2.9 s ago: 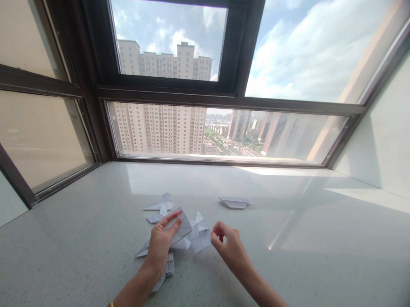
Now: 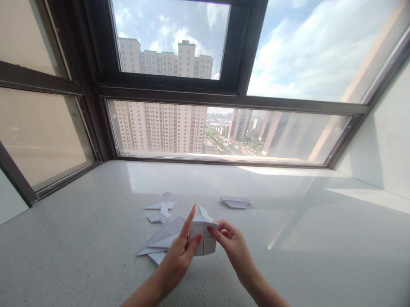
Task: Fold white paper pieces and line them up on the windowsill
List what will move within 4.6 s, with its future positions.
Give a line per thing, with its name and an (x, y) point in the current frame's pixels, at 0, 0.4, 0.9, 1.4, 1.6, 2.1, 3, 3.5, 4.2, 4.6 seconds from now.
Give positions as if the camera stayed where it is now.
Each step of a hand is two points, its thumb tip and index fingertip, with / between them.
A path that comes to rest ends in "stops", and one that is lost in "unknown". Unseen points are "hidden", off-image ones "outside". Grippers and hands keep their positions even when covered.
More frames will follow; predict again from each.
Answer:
folded paper square: (202, 239) (202, 241) (201, 241) (199, 241) (199, 241) (239, 221) (246, 220) stops
folded paper square: (204, 238) (203, 240) (202, 242) (200, 242) (200, 242) (239, 223) (246, 222) stops
folded paper butterfly: (204, 215) (204, 215) (204, 215) (204, 215) (204, 215) (204, 215) (204, 215) (204, 215) (204, 218) (213, 217)
folded paper butterfly: (158, 258) (158, 258) (158, 258) (158, 258) (158, 258) (158, 258) (158, 258) (158, 258) (158, 258) (159, 276)
left hand: (202, 236)/(192, 209) (205, 243)/(208, 221) (200, 238)/(209, 233) (200, 240)/(205, 242) (203, 245)/(206, 242) (206, 241)/(209, 241) (203, 237)/(199, 225) (182, 220)/(185, 212) (182, 226)/(189, 224) (173, 268)/(188, 253)
right hand: (210, 229)/(212, 237) (209, 230)/(210, 237) (206, 232)/(206, 239) (205, 234)/(210, 243) (204, 235)/(209, 243) (241, 215)/(243, 223) (252, 214)/(251, 209) (247, 206)/(243, 204) (208, 241)/(202, 227) (212, 228)/(207, 219)

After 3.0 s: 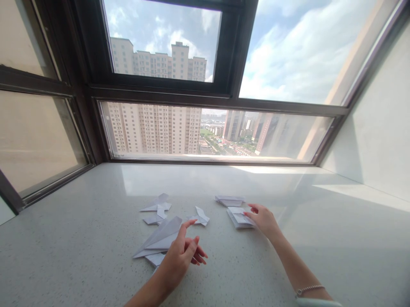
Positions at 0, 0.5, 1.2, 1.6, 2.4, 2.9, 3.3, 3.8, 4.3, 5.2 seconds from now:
folded paper butterfly: (201, 217) (201, 217) (201, 217) (209, 216) (205, 225) (210, 213) (202, 223) stops
folded paper butterfly: (156, 262) (156, 262) (156, 262) (157, 277) (173, 254) (209, 215) (199, 224) (199, 225) stops
left hand: (199, 236)/(196, 224) (179, 220)/(181, 212) (179, 227)/(185, 224) (170, 268)/(185, 252) (167, 273)/(192, 243) (182, 222)/(185, 220) (191, 230)/(188, 214) (196, 235)/(197, 221) (196, 233)/(196, 231) (177, 223)/(177, 212)
right hand: (246, 212)/(246, 207) (241, 204)/(237, 202) (205, 240)/(198, 226) (208, 227)/(204, 218) (208, 228)/(206, 220) (216, 218)/(217, 222) (210, 225)/(213, 230) (206, 228)/(209, 231) (203, 232)/(207, 234) (204, 230)/(202, 238)

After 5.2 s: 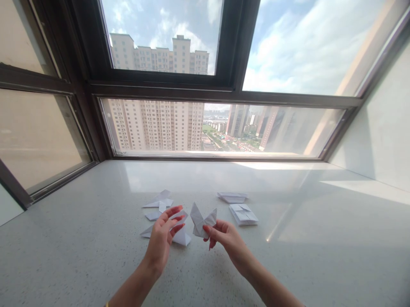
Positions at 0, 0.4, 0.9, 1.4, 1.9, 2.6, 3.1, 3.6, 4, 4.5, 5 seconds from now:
folded paper butterfly: (203, 223) (201, 225) (201, 226) (200, 228) (199, 243) (198, 242) (197, 234) (202, 225) (200, 225) (200, 228) (200, 237)
folded paper butterfly: (202, 224) (200, 227) (201, 228) (199, 230) (199, 244) (198, 243) (196, 235) (201, 226) (200, 226) (200, 229) (200, 238)
folded paper butterfly: (156, 213) (156, 213) (158, 213) (163, 200) (195, 242) (194, 239) (194, 234) (201, 226) (200, 226) (200, 229) (200, 238)
left hand: (178, 219)/(179, 209) (148, 208)/(149, 197) (159, 218)/(158, 208) (165, 205)/(154, 187) (194, 240)/(199, 229) (195, 236)/(194, 215) (190, 231)/(197, 221) (196, 228)/(194, 226) (201, 235)/(203, 245) (203, 238)/(198, 240) (194, 247)/(195, 247)
right hand: (205, 227)/(204, 235) (204, 228)/(203, 237) (203, 229)/(203, 237) (202, 231)/(201, 239) (198, 249)/(196, 252) (199, 246)/(198, 252) (203, 233)/(197, 238) (205, 227)/(203, 233) (204, 229)/(203, 232) (204, 233)/(203, 236) (205, 243)/(206, 247)

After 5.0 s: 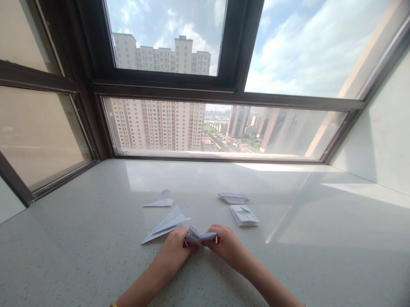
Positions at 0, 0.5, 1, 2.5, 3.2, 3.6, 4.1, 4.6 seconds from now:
folded paper butterfly: (201, 237) (202, 239) (201, 239) (255, 241) stops
folded paper butterfly: (201, 238) (202, 240) (201, 240) (255, 242) stops
folded paper butterfly: (201, 238) (202, 240) (201, 240) (255, 240) stops
white paper airplane: (167, 225) (167, 225) (167, 225) (167, 225) (167, 225) (170, 223) (186, 217) (189, 223)
white paper airplane: (167, 230) (167, 230) (167, 230) (167, 230) (167, 230) (173, 225) (189, 220) (195, 234)
left hand: (195, 247)/(195, 247) (194, 248)/(197, 247) (197, 243)/(194, 250) (202, 235)/(203, 249) (190, 223)/(192, 233) (175, 229)/(177, 210) (186, 218)/(189, 216) (192, 221)/(193, 214)
right hand: (205, 243)/(206, 247) (206, 246)/(207, 248) (206, 246)/(205, 248) (259, 244)/(272, 249) (267, 231)/(274, 230) (212, 239)/(213, 236) (200, 230)/(199, 224) (201, 227)/(205, 234)

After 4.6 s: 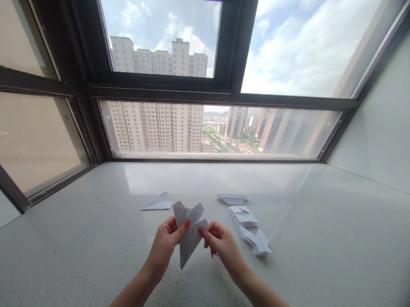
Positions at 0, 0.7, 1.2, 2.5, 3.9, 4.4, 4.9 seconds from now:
white paper airplane: (185, 227) (184, 220) (181, 227) (191, 239) (192, 241) (190, 238) (193, 242)
white paper airplane: (193, 237) (216, 212) (202, 219) (194, 237) (194, 240) (192, 237) (194, 241)
left hand: (190, 224)/(192, 217) (181, 221)/(184, 214) (183, 227)/(189, 218) (187, 224)/(181, 206) (194, 232)/(197, 220) (189, 228)/(191, 215) (195, 233)/(200, 222)
right hand: (200, 230)/(204, 237) (231, 214)/(224, 216) (209, 224)/(209, 211) (196, 238)/(200, 245) (195, 241)/(198, 249) (197, 238)/(203, 235) (196, 242)/(194, 244)

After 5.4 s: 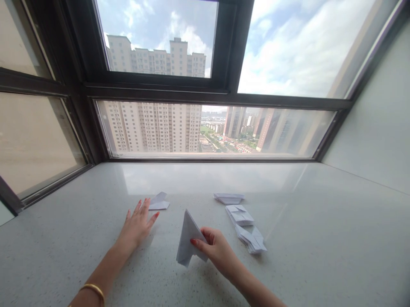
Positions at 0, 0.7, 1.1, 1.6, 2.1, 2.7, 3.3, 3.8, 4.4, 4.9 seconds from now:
white paper airplane: (191, 240) (195, 230) (196, 229) (197, 233) (194, 242) (192, 243) (190, 245) (187, 241) (189, 247) (189, 248)
white paper airplane: (192, 239) (196, 229) (196, 228) (198, 232) (193, 242) (191, 244) (190, 245) (186, 241) (188, 247) (188, 248)
white paper airplane: (158, 203) (179, 231) (181, 225) (178, 244) (188, 249) (187, 251) (186, 250) (184, 244) (186, 249) (186, 248)
left hand: (157, 215)/(151, 201) (176, 232)/(171, 220) (176, 230)/(172, 230) (175, 218)/(174, 227) (188, 227)/(189, 222) (185, 225)/(178, 209) (187, 223)/(192, 222) (181, 221)/(186, 217) (186, 224)/(191, 219) (183, 222)/(190, 221)
right hand: (192, 240)/(191, 243) (198, 231)/(195, 234) (198, 230)/(195, 233) (195, 235)/(195, 239) (188, 246)/(192, 250) (187, 250)/(189, 255) (188, 248)/(186, 253) (199, 228)/(200, 238) (191, 239)/(197, 248) (191, 238)/(198, 249)

